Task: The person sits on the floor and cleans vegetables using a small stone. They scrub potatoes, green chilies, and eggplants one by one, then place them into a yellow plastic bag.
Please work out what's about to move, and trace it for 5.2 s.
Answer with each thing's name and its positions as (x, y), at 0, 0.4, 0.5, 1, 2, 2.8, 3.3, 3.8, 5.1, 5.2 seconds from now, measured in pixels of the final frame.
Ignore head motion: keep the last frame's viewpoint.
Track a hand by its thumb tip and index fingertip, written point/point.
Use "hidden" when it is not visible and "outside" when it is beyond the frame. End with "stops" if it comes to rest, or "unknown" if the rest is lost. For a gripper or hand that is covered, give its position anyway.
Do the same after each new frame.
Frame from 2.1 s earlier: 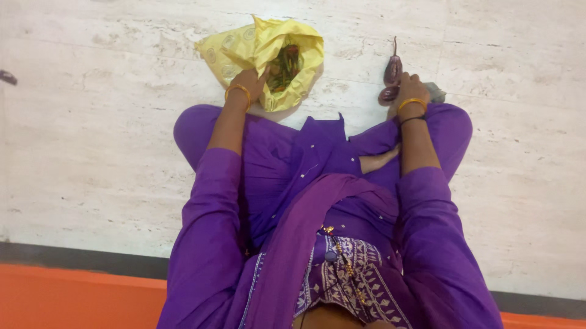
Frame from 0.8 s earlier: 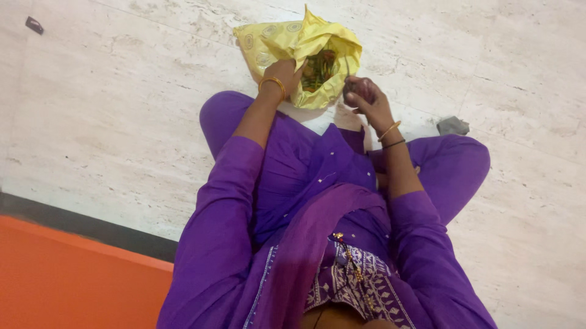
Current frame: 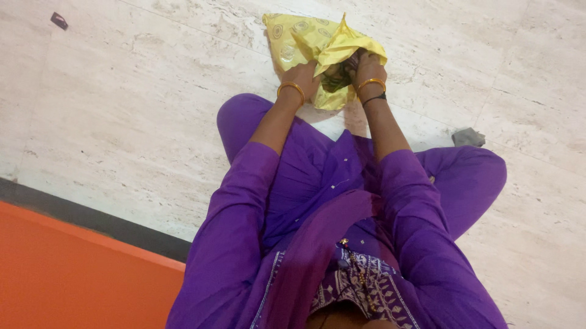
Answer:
small gray stone: (469, 138) (469, 138) (469, 138) (469, 138) (469, 138) (469, 138) (469, 138) (459, 140) (403, 121) (403, 121)
left hand: (319, 77)/(313, 68) (325, 70)/(309, 75) (325, 68)/(308, 74) (307, 64)/(297, 56) (306, 68)/(296, 62) (307, 69)/(299, 64) (317, 71)/(303, 63) (322, 78)/(328, 65) (321, 77)/(324, 65) (325, 83)/(328, 69)
right hand: (346, 74)/(360, 49) (341, 71)/(349, 49) (341, 75)/(345, 55) (328, 76)/(329, 67) (321, 67)/(324, 62) (353, 60)/(356, 55) (413, 92)/(414, 81) (449, 141)/(475, 130) (400, 126)/(408, 113) (399, 124)/(409, 113)

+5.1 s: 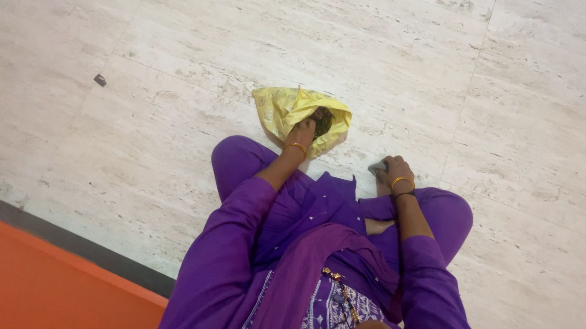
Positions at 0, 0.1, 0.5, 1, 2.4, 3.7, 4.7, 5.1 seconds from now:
small gray stone: (378, 167) (378, 167) (383, 158) (354, 164) (351, 163) (338, 165) (346, 162) (351, 162)
brown potato: (309, 122) (309, 123) (332, 156) (340, 167) (337, 169) (327, 166) (338, 172) (339, 162)
left hand: (307, 134)/(308, 124) (309, 137)/(310, 126) (325, 148)/(326, 146) (338, 153)/(343, 161) (333, 151)/(341, 168) (322, 149)/(332, 162) (336, 156)/(341, 173) (335, 154)/(331, 157)
right hand: (377, 173)/(383, 162) (376, 172)/(384, 162) (377, 162)/(387, 155) (357, 166)/(358, 164) (346, 165)/(348, 159) (339, 174)/(336, 159) (348, 164)/(345, 159) (354, 162)/(349, 157)

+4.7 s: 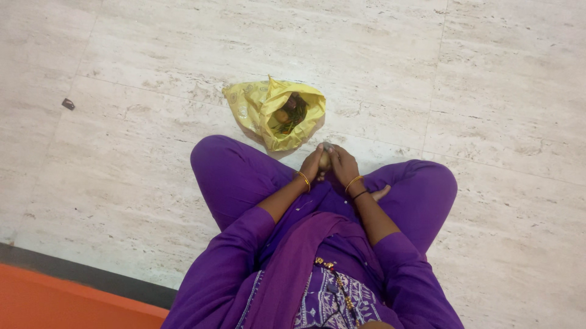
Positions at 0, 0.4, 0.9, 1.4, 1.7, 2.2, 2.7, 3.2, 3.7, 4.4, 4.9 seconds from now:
brown potato: (324, 160) (324, 150) (316, 156) (315, 157) (320, 158) (314, 158) (317, 149) (324, 158) (317, 146) (317, 156) (311, 148)
left hand: (319, 144)/(327, 161) (318, 142)/(316, 146) (305, 136)/(315, 143) (309, 137)/(316, 142) (309, 140)/(324, 157) (307, 139)/(319, 154) (308, 140)/(315, 145) (317, 142)/(326, 154) (318, 141)/(315, 142) (310, 138)/(321, 152) (303, 134)/(312, 142)

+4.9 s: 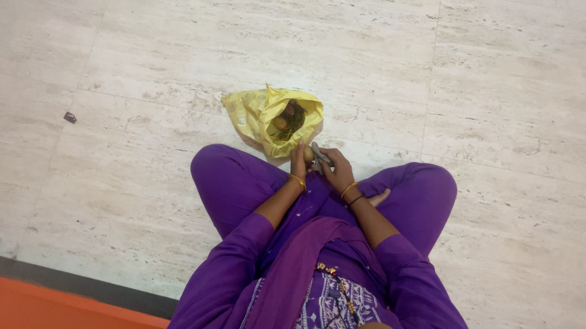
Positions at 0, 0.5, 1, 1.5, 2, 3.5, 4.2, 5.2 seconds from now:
small gray stone: (320, 155) (329, 150) (329, 149) (321, 157) (326, 153) (331, 149) (327, 151) (323, 148)
brown potato: (308, 154) (320, 159) (322, 160) (309, 155) (316, 156) (321, 156) (314, 155) (316, 155)
left hand: (300, 141)/(309, 149) (312, 144)/(324, 165) (311, 145)/(326, 167) (302, 142)/(314, 150) (307, 144)/(320, 156) (315, 145)/(320, 157) (306, 144)/(319, 161) (308, 146)/(319, 157)
right hand: (323, 162)/(319, 149) (331, 156)/(328, 145) (332, 154)/(327, 144) (324, 164)/(317, 150) (328, 158)/(326, 146) (334, 154)/(332, 145) (331, 157)/(328, 146) (328, 152)/(323, 144)

